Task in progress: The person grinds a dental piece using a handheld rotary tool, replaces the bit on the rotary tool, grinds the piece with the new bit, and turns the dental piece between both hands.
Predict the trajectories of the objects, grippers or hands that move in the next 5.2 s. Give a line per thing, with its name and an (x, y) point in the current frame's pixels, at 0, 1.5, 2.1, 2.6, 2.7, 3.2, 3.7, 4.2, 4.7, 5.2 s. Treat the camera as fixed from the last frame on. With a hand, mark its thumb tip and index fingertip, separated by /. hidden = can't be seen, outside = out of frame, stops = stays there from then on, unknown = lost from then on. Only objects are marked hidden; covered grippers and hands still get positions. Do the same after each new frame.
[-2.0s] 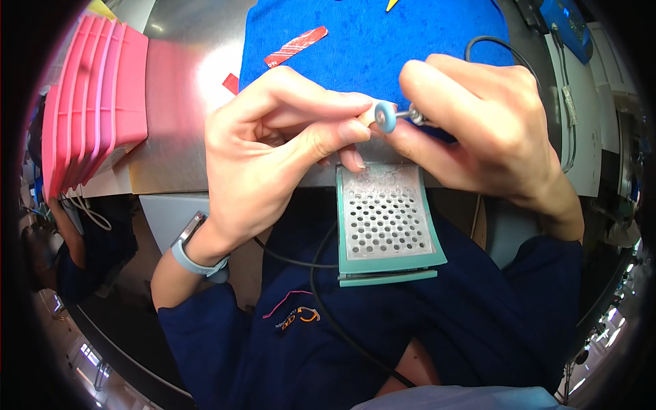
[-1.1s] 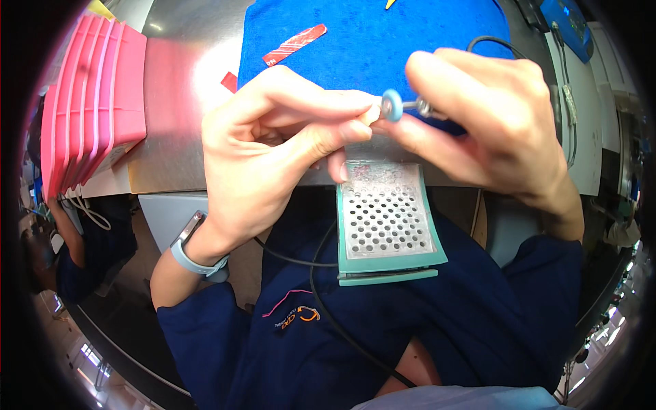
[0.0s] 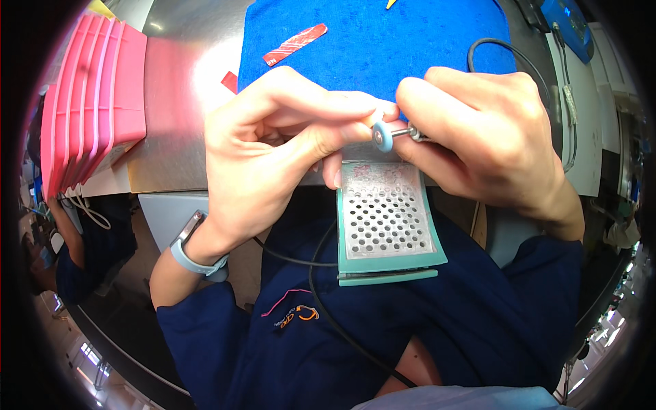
handheld rotary tool with blue wheel: (416, 132) (434, 110) (416, 106) (415, 113) (416, 120) (417, 121) (419, 112) (420, 114) (422, 117) (430, 120)
small ivory dental crown: (372, 119) (367, 116) (365, 112) (367, 113) (368, 115) (369, 117) (372, 117) (373, 117) (375, 121) (385, 122)
left hand: (344, 124)/(342, 112) (348, 131)/(350, 97) (337, 125)/(326, 113) (339, 124)/(327, 117) (339, 124)/(327, 117) (340, 125)/(331, 117) (342, 128)/(342, 119) (341, 127)/(339, 119) (342, 127)/(343, 121) (349, 128)/(352, 122)
right hand: (413, 126)/(424, 105) (408, 112)/(431, 97) (404, 114)/(422, 89) (412, 119)/(426, 101) (413, 120)/(426, 102) (411, 124)/(427, 103) (416, 121)/(430, 103) (417, 121)/(432, 107) (418, 125)/(438, 107) (424, 130)/(446, 113)

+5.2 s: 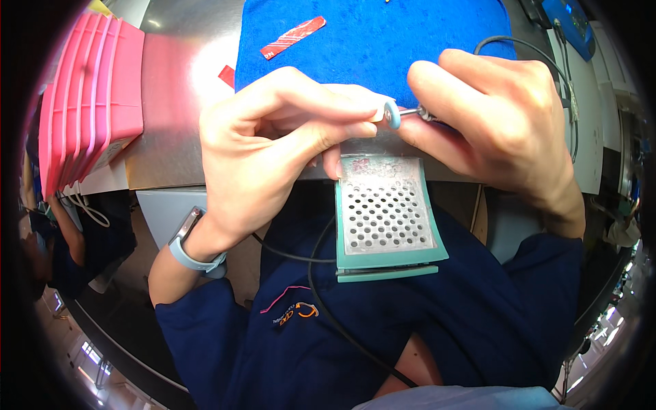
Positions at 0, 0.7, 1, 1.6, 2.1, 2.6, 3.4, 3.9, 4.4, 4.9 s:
handheld rotary tool with blue wheel: (424, 113) (413, 124) (416, 116) (411, 129) (415, 130) (428, 99) (409, 121) (415, 124) (416, 115) (420, 107)
small ivory dental crown: (377, 115) (366, 120) (368, 118) (365, 118) (369, 119) (354, 111) (359, 120) (366, 120) stops
left hand: (341, 121)/(343, 115) (336, 124)/(334, 119) (335, 122)/(330, 119) (335, 121)/(326, 120) (335, 122)/(328, 121) (342, 123)/(345, 85) (342, 126)/(331, 111) stops
right hand: (418, 123)/(440, 106) (411, 127)/(424, 108) (411, 124)/(424, 103) (409, 128)/(418, 101) (410, 126)/(422, 108) (402, 109)/(422, 94) (405, 119)/(419, 101) (407, 124)/(425, 114) (408, 124)/(423, 113) (406, 119)/(424, 101)

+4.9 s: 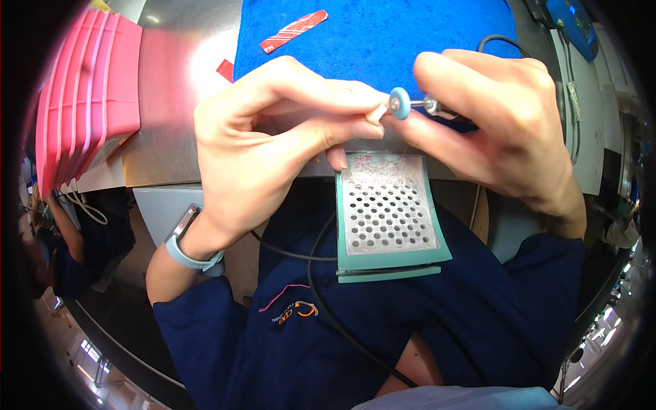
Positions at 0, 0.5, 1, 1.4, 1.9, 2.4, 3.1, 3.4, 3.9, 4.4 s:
handheld rotary tool with blue wheel: (432, 105) (430, 113) (428, 117) (444, 95) (429, 88) (429, 104) (427, 115) (425, 119) (422, 127) (438, 98)
small ivory dental crown: (376, 114) (377, 119) (374, 121) (372, 104) (369, 97) (377, 107) (378, 113) (376, 114) (379, 114) (370, 98)
left hand: (346, 120)/(344, 105) (347, 122)/(342, 110) (346, 122)/(341, 110) (351, 119)/(345, 86) (348, 110)/(341, 87) (348, 117)/(342, 102) (350, 116)/(344, 109) (348, 115)/(347, 105) (343, 116)/(343, 106) (349, 110)/(347, 83)
right hand: (416, 116)/(436, 98) (419, 123)/(437, 111) (417, 126)/(435, 115) (414, 100)/(434, 92) (408, 101)/(429, 73) (413, 112)/(429, 85) (424, 116)/(434, 91) (422, 116)/(435, 96) (421, 121)/(434, 102) (412, 101)/(437, 94)

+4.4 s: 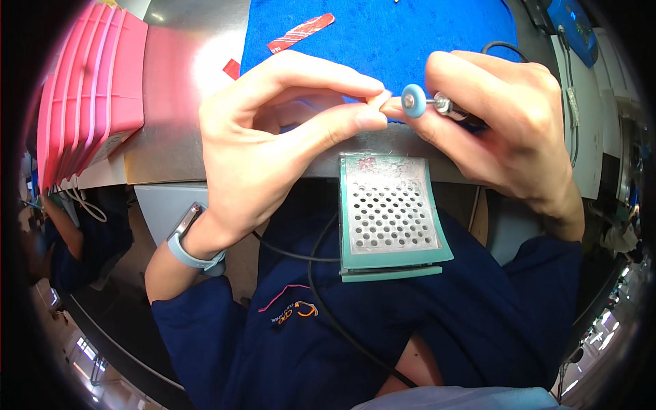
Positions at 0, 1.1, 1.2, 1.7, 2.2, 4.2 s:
handheld rotary tool with blue wheel: (444, 104) (425, 93) (430, 95) (444, 134) (445, 138) (426, 139)
small ivory dental crown: (378, 101) (375, 107) (380, 108) (399, 132) (401, 135) (385, 127)
left hand: (358, 113)/(358, 86) (348, 121)/(343, 90) (351, 122)/(347, 97) (369, 136)/(367, 123) (369, 138)/(369, 130) (353, 128)/(352, 116)
right hand: (418, 106)/(443, 99) (408, 106)/(431, 86) (415, 108)/(437, 89) (434, 128)/(457, 120) (438, 136)/(457, 124) (421, 135)/(438, 116)

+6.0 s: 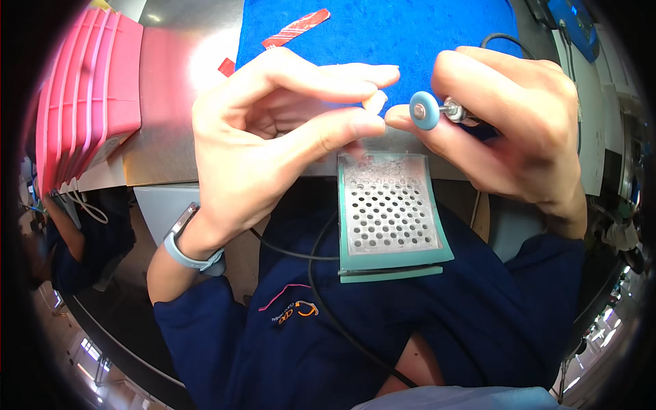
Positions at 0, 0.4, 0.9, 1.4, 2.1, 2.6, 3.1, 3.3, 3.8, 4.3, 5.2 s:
handheld rotary tool with blue wheel: (454, 111) (458, 106) (441, 103) (440, 122) (439, 116) (438, 117) (446, 100) (436, 100) (418, 102) stops
small ivory dental crown: (375, 102) (389, 104) (385, 112) (387, 116) (385, 116) (386, 115) (376, 104) (364, 99) (366, 105) (365, 106) (362, 110)
left hand: (356, 121)/(350, 96) (363, 120)/(362, 80) (361, 129)/(362, 103) (359, 126)/(364, 107) (360, 124)/(359, 108) (360, 120)/(360, 107) (351, 123)/(355, 84) (348, 112)/(346, 73) (348, 115)/(346, 94) (347, 115)/(343, 98) (340, 117)/(336, 106)
right hand: (421, 116)/(456, 102) (416, 110)/(450, 103) (418, 116)/(440, 80) (427, 125)/(437, 91) (431, 125)/(442, 96) (430, 124)/(443, 102) (417, 103)/(448, 95) (410, 106)/(436, 91) (409, 112)/(427, 89) (416, 116)/(429, 95) (413, 115)/(425, 99)

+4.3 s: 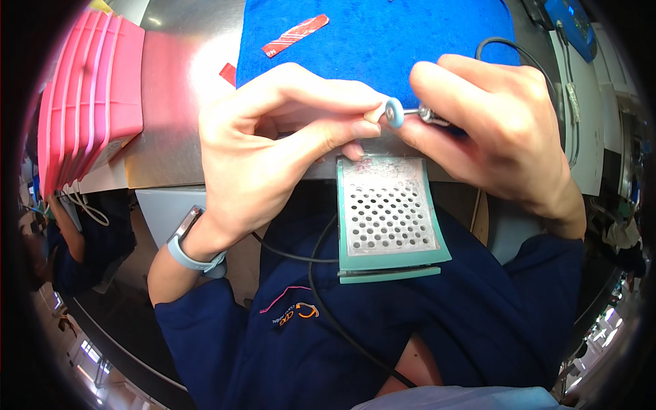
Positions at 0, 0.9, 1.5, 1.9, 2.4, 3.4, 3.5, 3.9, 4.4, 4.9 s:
handheld rotary tool with blue wheel: (426, 113) (423, 112) (437, 107) (459, 122) (449, 120) (437, 115) (437, 124) (440, 120) (437, 128) (434, 130)
small ivory dental crown: (374, 114) (371, 117) (383, 116) (411, 128) (400, 122) (387, 119) stops
left hand: (356, 122)/(352, 106) (349, 124)/(346, 113) (358, 128)/(362, 106) (384, 138)/(394, 113) (374, 131)/(385, 106) (362, 130)/(375, 102) (362, 128)/(377, 102) (361, 130)/(376, 103) (358, 130)/(374, 110) (353, 129)/(372, 108)
right hand: (422, 123)/(436, 103) (419, 122)/(432, 107) (419, 121)/(437, 92) (446, 132)/(459, 102) (439, 130)/(451, 101) (425, 127)/(445, 100) (427, 130)/(444, 103) (431, 131)/(443, 105) (431, 132)/(439, 102) (430, 137)/(437, 103)

